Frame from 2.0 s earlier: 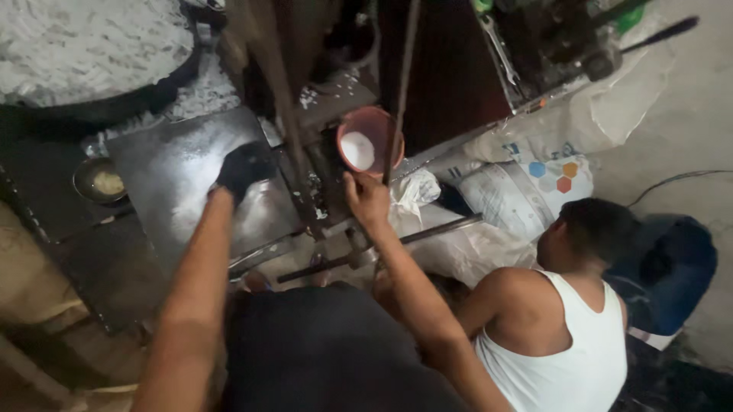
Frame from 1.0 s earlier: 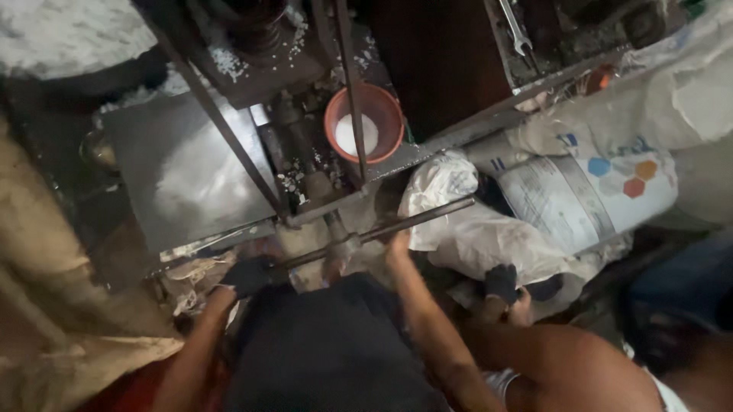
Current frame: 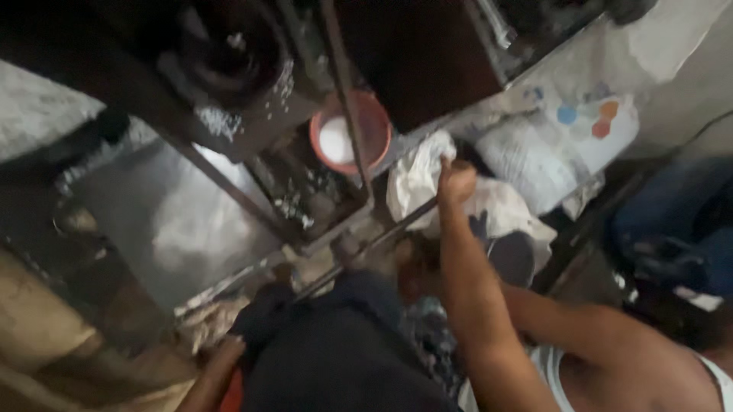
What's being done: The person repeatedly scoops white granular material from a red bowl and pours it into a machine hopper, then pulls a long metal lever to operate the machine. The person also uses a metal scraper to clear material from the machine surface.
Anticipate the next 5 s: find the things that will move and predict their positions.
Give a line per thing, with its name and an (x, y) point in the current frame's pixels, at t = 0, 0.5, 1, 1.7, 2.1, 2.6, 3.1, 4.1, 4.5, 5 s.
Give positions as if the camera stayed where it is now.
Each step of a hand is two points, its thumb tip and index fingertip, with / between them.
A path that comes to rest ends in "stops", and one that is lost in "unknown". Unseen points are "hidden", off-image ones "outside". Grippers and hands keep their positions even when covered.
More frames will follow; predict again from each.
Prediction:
left hand: (286, 310)/(288, 297) (296, 205)/(300, 197) (284, 204)/(296, 210) (286, 205)/(298, 213) (289, 204)/(301, 210) (286, 203)/(298, 209) (291, 204)/(298, 204) (289, 309)/(282, 306) (295, 314)/(288, 311) (279, 310)/(274, 310)
right hand: (442, 157)/(455, 164) (487, 128)/(482, 131) outside outside outside outside outside outside (485, 161)/(469, 165) (460, 161)/(456, 184)

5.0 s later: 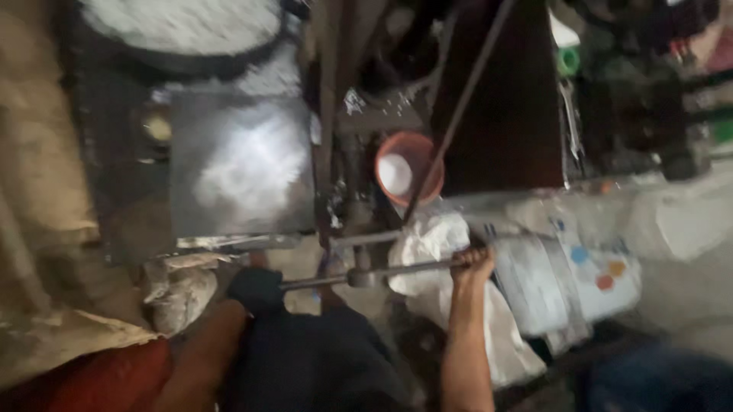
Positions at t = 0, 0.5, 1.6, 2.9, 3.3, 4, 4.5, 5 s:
steel crossbar screw handle: (361, 277) (373, 283) (386, 284) stops
steel mold block with pins: hidden hidden (332, 146) (239, 182) (239, 182) (239, 182) (239, 182) (238, 202)
steel mold end plate: hidden hidden hidden (249, 194) (264, 201) (308, 166) hidden hidden
left hand: (282, 296)/(276, 294) (292, 296)/(288, 286) (337, 160)/(321, 141) (203, 217)/(205, 214) (217, 247)/(219, 233) (313, 169)/(309, 153) (304, 152)/(302, 144) (257, 229)/(234, 183)
right hand: (496, 243)/(485, 260) (391, 316)/(386, 312) (386, 145)/(389, 143) (239, 216)/(268, 171) (246, 214)/(280, 170) (376, 208)/(381, 204) (374, 207)/(378, 201) (370, 205)/(375, 203)

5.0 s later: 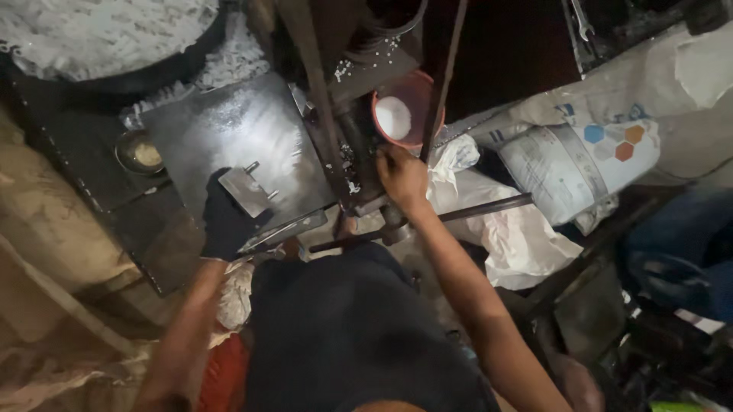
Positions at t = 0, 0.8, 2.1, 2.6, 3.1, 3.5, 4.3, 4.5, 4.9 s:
steel mold block with pins: (244, 191) (287, 165) (243, 177) (246, 172) (238, 175) (239, 174) (232, 175) (241, 174) (238, 174)
white molded plastic piece: hidden hidden hidden (266, 183) (276, 157) (193, 53) hidden hidden hidden
left hand: (273, 212)/(232, 172) (305, 191)/(275, 139) (224, 151)/(215, 144) (222, 152)/(214, 146) (217, 201)/(198, 183) (252, 210)/(199, 180) (237, 190)/(215, 182) (245, 193)/(216, 182) (306, 185)/(305, 170)
right hand: (380, 153)/(383, 149) (387, 152)/(390, 147) (261, 189)/(262, 182) (277, 186)/(276, 188) (288, 144)/(284, 147) (191, 34)/(189, 41) (223, 166)/(207, 159) (245, 173)/(218, 162) (368, 160)/(370, 157)

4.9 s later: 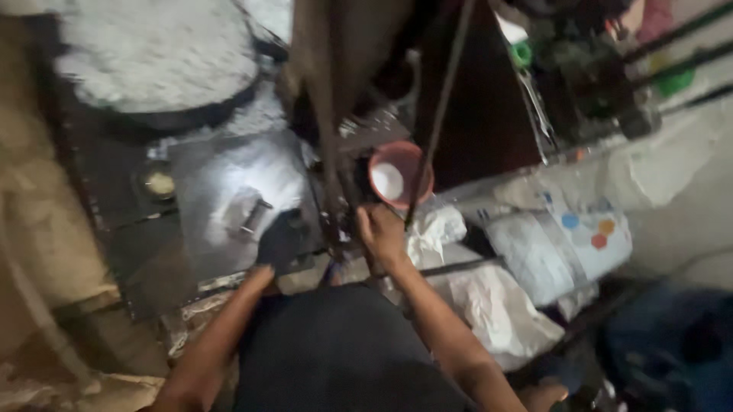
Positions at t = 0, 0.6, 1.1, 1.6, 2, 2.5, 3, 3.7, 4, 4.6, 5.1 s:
steel crossbar screw handle: (392, 276) (392, 276) (392, 276) (392, 276) (392, 276) (392, 276) (392, 276) (391, 287) (379, 281) (374, 290) (378, 276)
steel mold block with pins: (245, 214) (245, 214) (245, 214) (260, 201) (281, 163) (307, 141) hidden hidden hidden hidden hidden
steel mold end plate: hidden (306, 181) (273, 223) hidden hidden hidden hidden hidden hidden hidden hidden
left hand: (301, 229)/(302, 215) (312, 182)/(304, 174) (219, 249)/(207, 241) (260, 221)/(231, 199) (280, 189)/(259, 159) (305, 155)/(286, 142) (315, 147)/(304, 129) (265, 294)/(266, 287) (300, 318)/(294, 302) (279, 320)/(276, 307) (308, 275)/(307, 256)
right hand: (359, 212)/(362, 210) (364, 213)/(365, 211) (261, 225)/(283, 194) (277, 224)/(276, 212) (361, 199)/(363, 194) (366, 195)/(370, 201) (365, 191)/(370, 202) (385, 277)/(397, 267) (388, 271)/(383, 267) (488, 224)/(481, 239) (470, 213)/(478, 229)

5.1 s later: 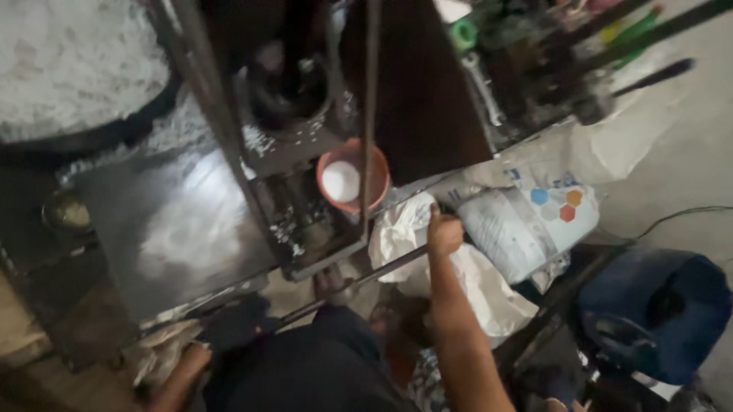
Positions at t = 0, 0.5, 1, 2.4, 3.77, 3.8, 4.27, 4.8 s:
steel crossbar screw handle: (341, 292) (355, 292) (355, 292) (355, 292) (355, 292) (355, 292) (355, 292) (354, 300)
black-handled control lever: (655, 78) (655, 78) (626, 19) (623, 30) (634, 83) (634, 85) (636, 88) (626, 52)
left hand: (265, 306)/(262, 284) (293, 223)/(302, 221) (294, 232)/(295, 225) (294, 229)/(303, 239) (291, 231)/(289, 228) (296, 231)/(290, 226) (297, 244)/(281, 240) (282, 344)/(272, 345)
right hand: (433, 203)/(443, 218) (577, 142)/(579, 132) outside/(613, 4) outside (643, 69)/(636, 90) (645, 68)/(636, 90) (657, 69)/(646, 88) (472, 211)/(455, 211)

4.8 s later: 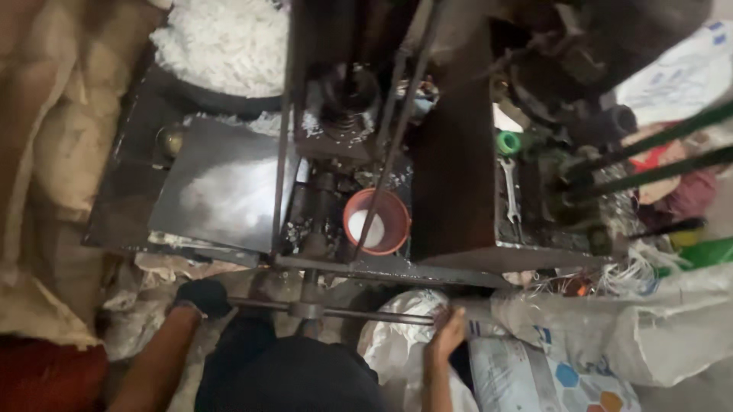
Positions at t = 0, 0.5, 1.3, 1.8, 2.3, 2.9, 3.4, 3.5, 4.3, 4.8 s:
steel mold block with pins: (304, 171) hidden hidden hidden hidden (259, 150) (220, 144) (217, 143) (208, 145) (208, 145)
steel mold end plate: hidden hidden hidden hidden hidden hidden hidden hidden (218, 164) (224, 179)
left hand: (227, 305)/(220, 301) (216, 279)/(214, 278) (220, 219)/(232, 216) (240, 197)/(244, 199) (311, 160)/(313, 146) (254, 165)/(244, 143) (218, 165)/(205, 134) (215, 163)/(202, 132) (180, 178)/(188, 180) (183, 211)/(197, 196)
right hand: (464, 308)/(450, 301) (446, 296)/(432, 307) (172, 258)/(181, 262) (311, 197)/(300, 205) (357, 171)/(358, 166) (341, 170)/(339, 172) (336, 172)/(342, 169) (345, 173)/(351, 167) (215, 185)/(241, 163) (205, 191)/(250, 160)

